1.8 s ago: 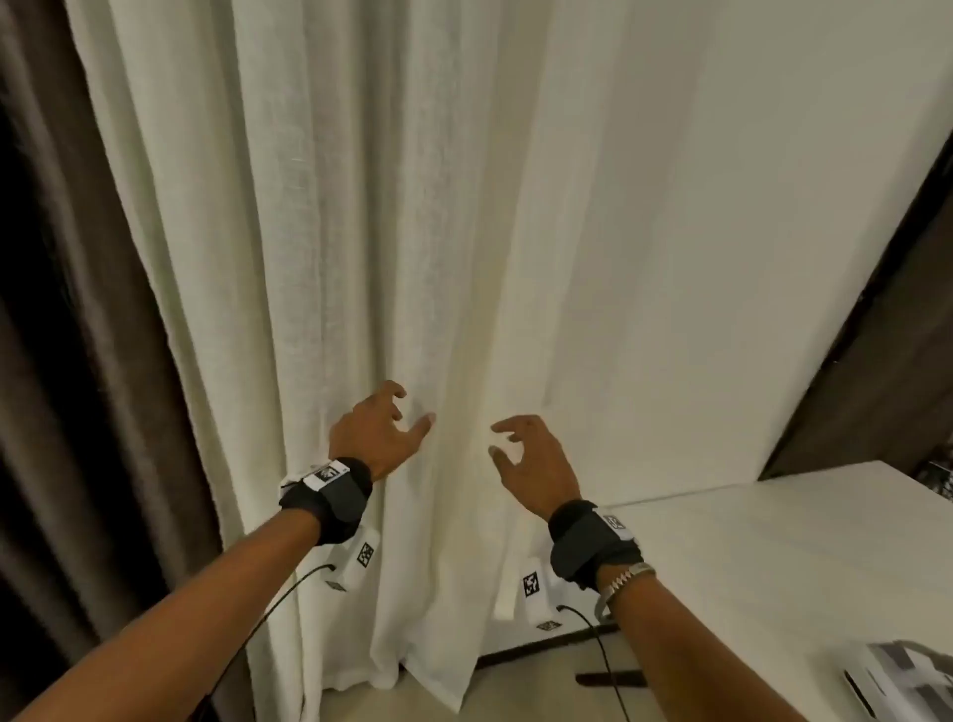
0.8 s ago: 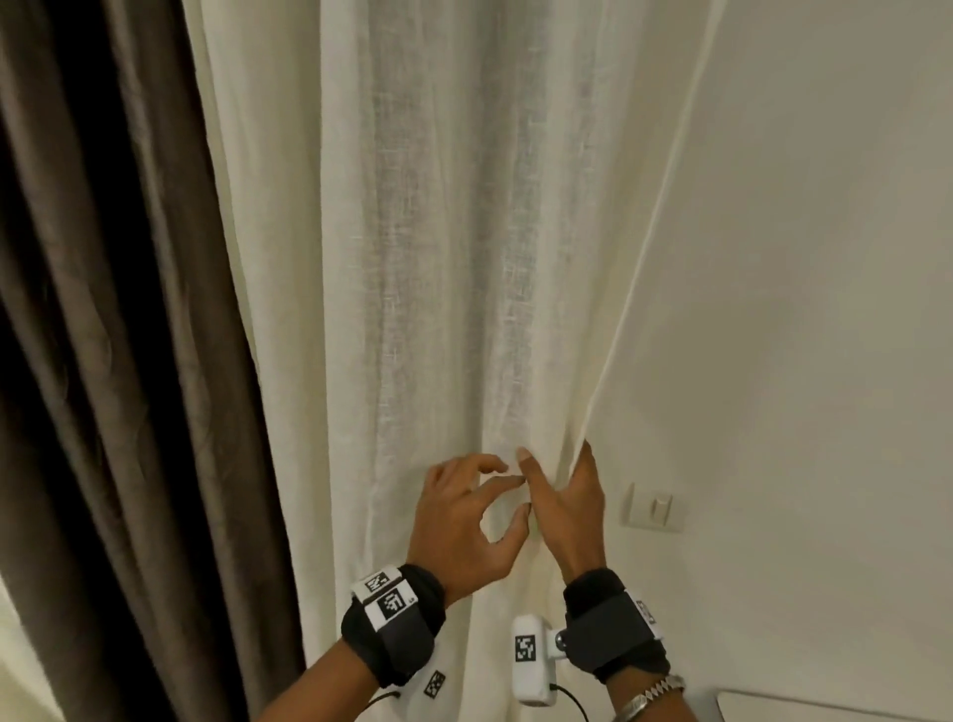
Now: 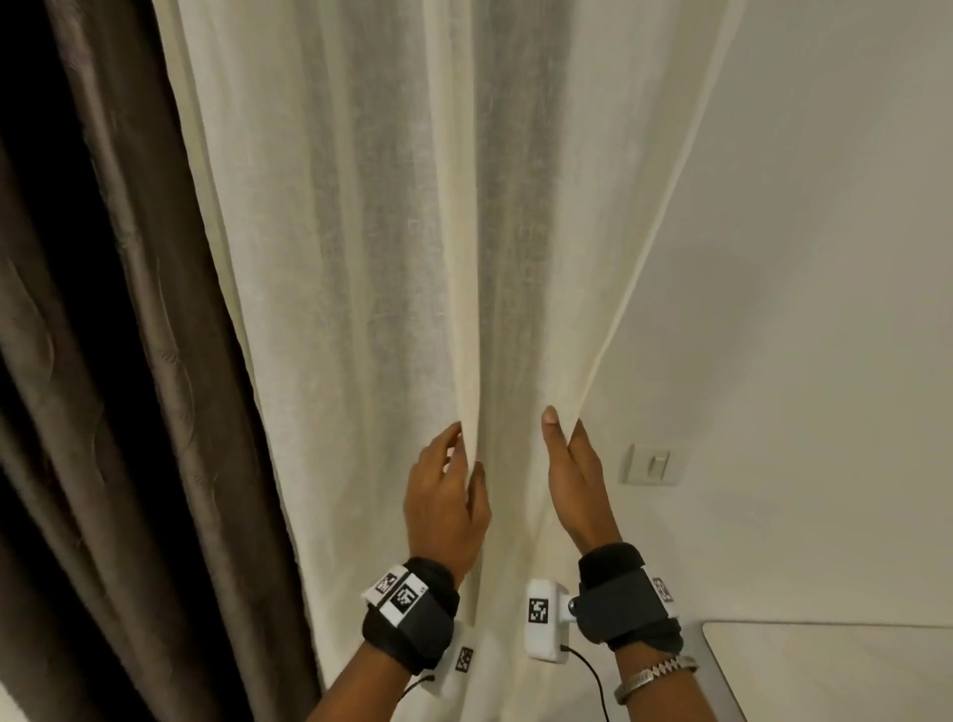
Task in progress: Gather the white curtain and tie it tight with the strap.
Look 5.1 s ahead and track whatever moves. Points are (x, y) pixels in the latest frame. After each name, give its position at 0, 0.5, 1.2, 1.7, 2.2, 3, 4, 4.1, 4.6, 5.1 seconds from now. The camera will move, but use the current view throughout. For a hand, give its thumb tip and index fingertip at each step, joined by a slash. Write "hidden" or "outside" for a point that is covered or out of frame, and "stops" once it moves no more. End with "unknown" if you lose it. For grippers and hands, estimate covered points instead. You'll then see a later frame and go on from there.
white curtain: (439, 335) (426, 330) (428, 325) (436, 323) (465, 321) (467, 404) (469, 462) (470, 459) (457, 462) (465, 451)
white fabric strap: hidden hidden hidden hidden hidden hidden (495, 594) (480, 612) (463, 606) (475, 574)
left hand: (478, 458)/(467, 433) (530, 485)/(539, 452) (437, 430)/(417, 429) (509, 489)/(503, 450) (483, 446)/(443, 396) (475, 472)/(474, 455) (480, 548)/(470, 520) (480, 556)/(475, 522) (471, 538)/(453, 498) (477, 538)/(454, 513)
right hand: (553, 409)/(551, 391) (538, 408)/(529, 416) (536, 406)/(526, 394) (504, 407)/(502, 402) (477, 427)/(472, 402) (463, 604)/(464, 570) (556, 529)/(551, 523) (539, 524)/(535, 522) (481, 576)/(461, 525) (466, 572)/(479, 569)

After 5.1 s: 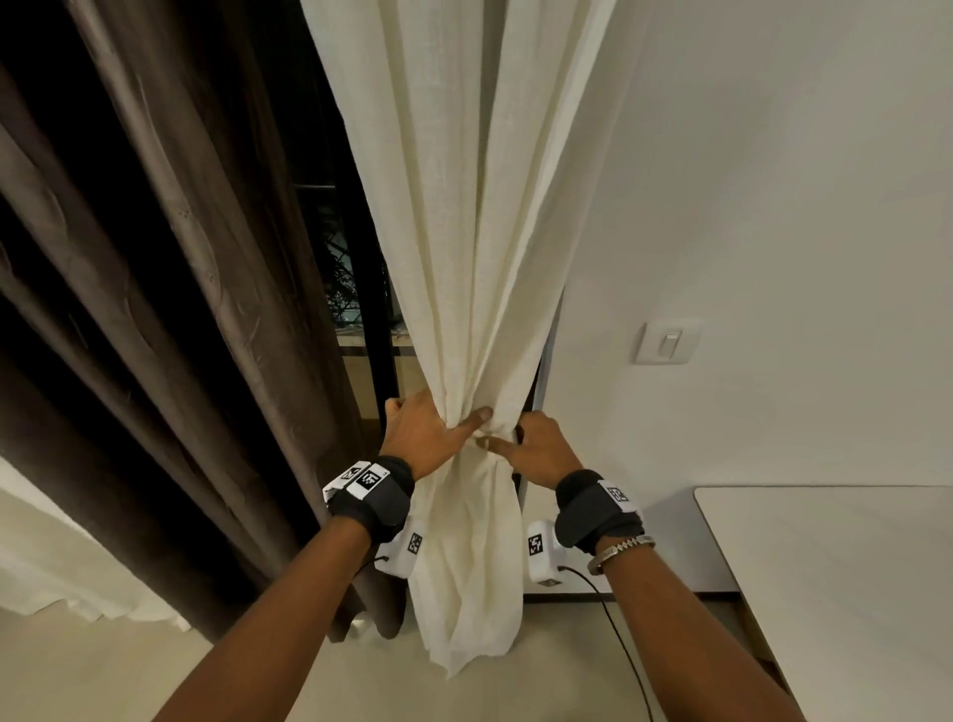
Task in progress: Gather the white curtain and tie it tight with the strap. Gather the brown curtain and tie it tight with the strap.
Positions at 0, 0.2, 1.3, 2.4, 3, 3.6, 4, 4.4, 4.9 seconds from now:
white curtain: (474, 327) (482, 332) (508, 334) (491, 330) (479, 302) (470, 255) (475, 219) stops
white fabric strap: (488, 436) (506, 428) (523, 466) (500, 451) (469, 422) stops
brown curtain: (179, 342) (179, 342) (179, 342) (179, 342) (179, 342) (179, 342) (179, 342) (179, 342) outside
left hand: (488, 410)/(464, 390) (474, 413)/(444, 390) (543, 473)/(539, 465) (502, 451)/(492, 445) (450, 331)/(401, 301) (368, 307)/(359, 313) (308, 334)/(309, 326) (168, 333)/(103, 318) (194, 353)/(189, 356)
right hand: (478, 442)/(490, 440) (498, 423)/(534, 433) (523, 434)/(555, 452) (508, 448)/(509, 435) (515, 382)/(554, 310) (627, 272)/(640, 289) (381, 274)/(400, 288) (199, 316)/(312, 263) (257, 321)/(266, 312)

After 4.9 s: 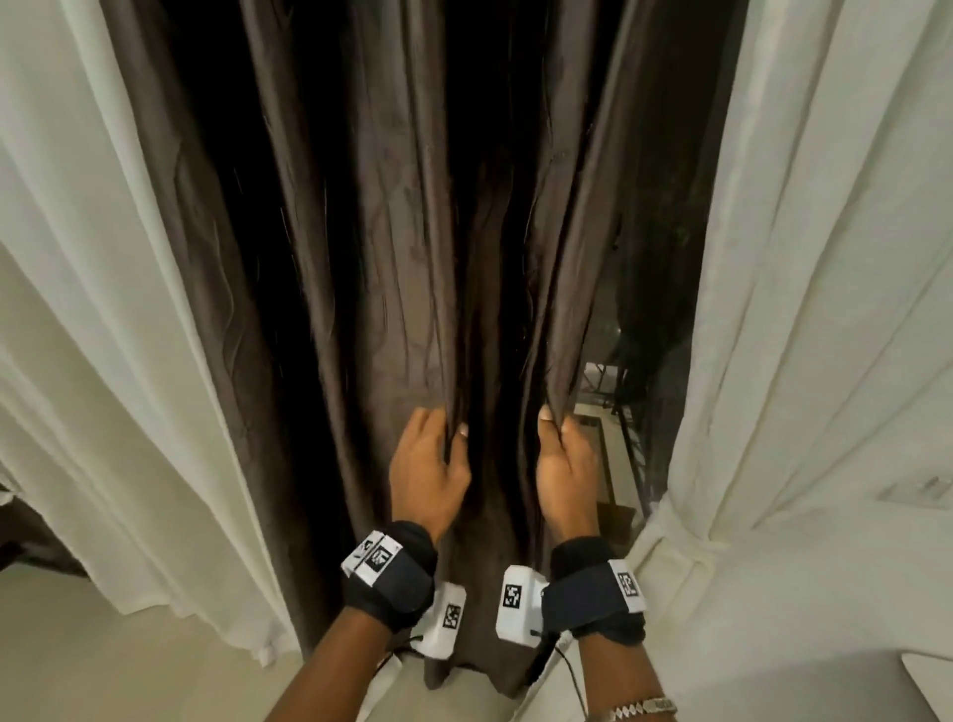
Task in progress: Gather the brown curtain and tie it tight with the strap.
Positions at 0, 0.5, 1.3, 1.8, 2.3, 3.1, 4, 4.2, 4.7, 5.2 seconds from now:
brown curtain: (417, 327) (417, 310) (351, 308) (408, 310) (445, 280) (395, 124) (325, 12) (380, 69) (395, 85) (299, 8)
brown fabric strap: hidden hidden hidden hidden hidden (390, 212) (322, 186) (306, 180) (305, 187) (351, 187)
left hand: (459, 430)/(455, 433) (462, 434)/(446, 403) (403, 420)/(397, 377) (390, 381)/(363, 331) (422, 350)/(368, 311) (393, 302)/(405, 290) (329, 143)/(377, 167) (327, 166)/(336, 171) (314, 194)/(312, 206) (396, 173)/(396, 167)
right hand: (545, 413)/(538, 399) (510, 386)/(502, 399) (458, 367)/(455, 386) (513, 376)/(511, 394) (534, 357)/(546, 373) (442, 280)/(457, 268) (395, 252)/(419, 215) (436, 246)/(478, 234) (450, 245)/(472, 236) (403, 255)/(394, 230)

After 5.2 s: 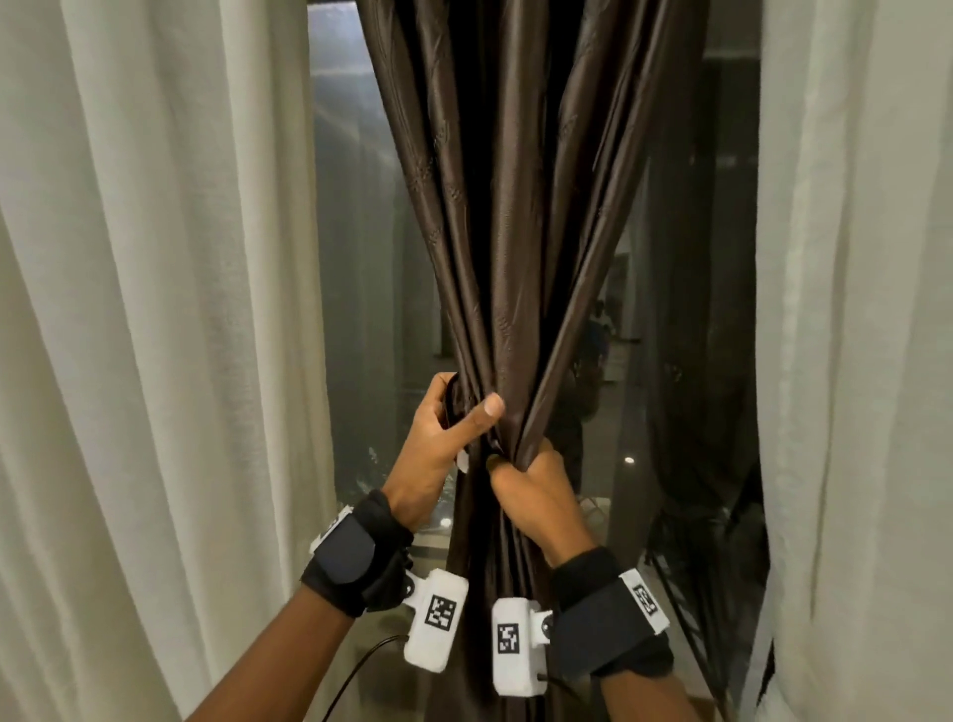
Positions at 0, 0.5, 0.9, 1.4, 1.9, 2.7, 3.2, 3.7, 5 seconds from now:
brown curtain: (506, 350) (503, 345) (493, 348) (503, 353) (500, 351) (495, 347) (499, 356) (493, 358) (479, 376)
brown fabric strap: (454, 409) (560, 428) (546, 449) (524, 449) (492, 424) (487, 414) (490, 417) (493, 414) (478, 423)
left hand: (500, 401)/(487, 386) (518, 402)/(510, 377) (508, 395)/(497, 373) (509, 395)/(495, 393) (458, 443)/(478, 427) (495, 436)/(488, 434) (504, 438)/(507, 424) (492, 434)/(505, 426) (481, 449)/(463, 418)
right hand: (488, 458)/(478, 434) (537, 432)/(556, 391) (537, 479)/(533, 423) (519, 444)/(510, 431) (510, 428)/(497, 411) (503, 432)/(521, 419) (517, 435)/(508, 405) (529, 429)/(510, 404) (496, 446)/(503, 425)

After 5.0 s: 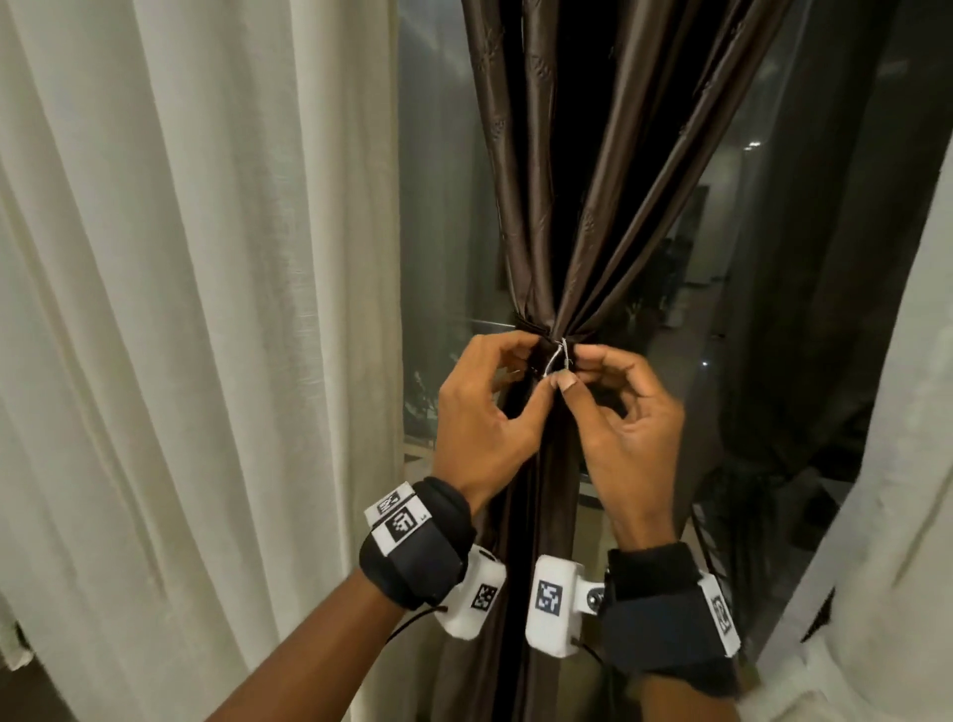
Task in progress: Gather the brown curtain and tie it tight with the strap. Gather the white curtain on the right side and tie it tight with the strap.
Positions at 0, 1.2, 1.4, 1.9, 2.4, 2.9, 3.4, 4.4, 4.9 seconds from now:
brown curtain: (558, 298) (576, 289) (578, 294) (594, 298) (583, 297) (583, 291) (260, 503) stops
brown fabric strap: (551, 350) (560, 343) (562, 341) (583, 351) (568, 357) (564, 344) (571, 334) stops
white curtain: (268, 357) (268, 357) (268, 357) (268, 357) (268, 357) (268, 357) (268, 357) (268, 357) (152, 409)
left hand: (552, 378)/(535, 343) (565, 368)/(568, 363) (567, 364)/(561, 362) (591, 356)/(574, 358) (572, 364)/(556, 373) (575, 353)/(589, 356) (528, 346)/(529, 371) (269, 474)/(228, 461) (304, 505)/(306, 493)
right hand: (570, 377)/(580, 354) (578, 369)/(583, 353) (583, 367)/(586, 351) (608, 372)/(609, 355) (595, 374)/(600, 361) (587, 381)/(586, 360) (601, 394)/(633, 350) (283, 510)/(387, 432) (296, 455)/(328, 447)

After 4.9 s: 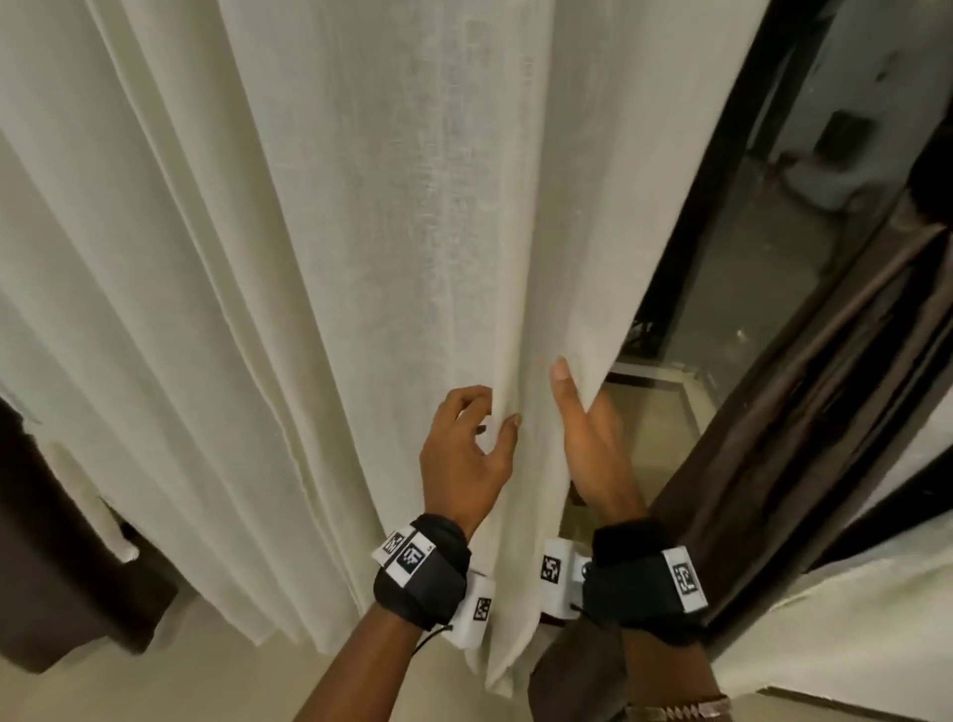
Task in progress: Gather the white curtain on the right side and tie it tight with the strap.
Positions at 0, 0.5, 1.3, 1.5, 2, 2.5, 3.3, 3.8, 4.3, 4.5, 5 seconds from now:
white fabric strap: hidden hidden hidden hidden hidden hidden (495, 502) (513, 438) (480, 418) hidden hidden
white curtain: (447, 320) (438, 294) (377, 273) (408, 278) (394, 250) (400, 192) (407, 291) (421, 322) (415, 333) (407, 332) (420, 334)
left hand: (514, 416)/(505, 402) (417, 357)/(353, 339) (435, 395)/(421, 349) (321, 340)/(279, 315) (420, 366)/(423, 340) (449, 317)/(434, 284) (456, 374)/(442, 336) (458, 419)/(444, 389) (453, 413)/(452, 397) (448, 396)/(450, 389) (454, 415)/(440, 378)
right hand: (558, 364)/(552, 350) (559, 357)/(557, 353) (487, 319)/(483, 317) (552, 316)/(558, 303) (458, 327)/(447, 320) (402, 416)/(421, 334) (476, 454)/(470, 455) (509, 430)/(511, 424) (452, 420)/(448, 399) (443, 445)/(445, 412) (427, 423)/(437, 402)

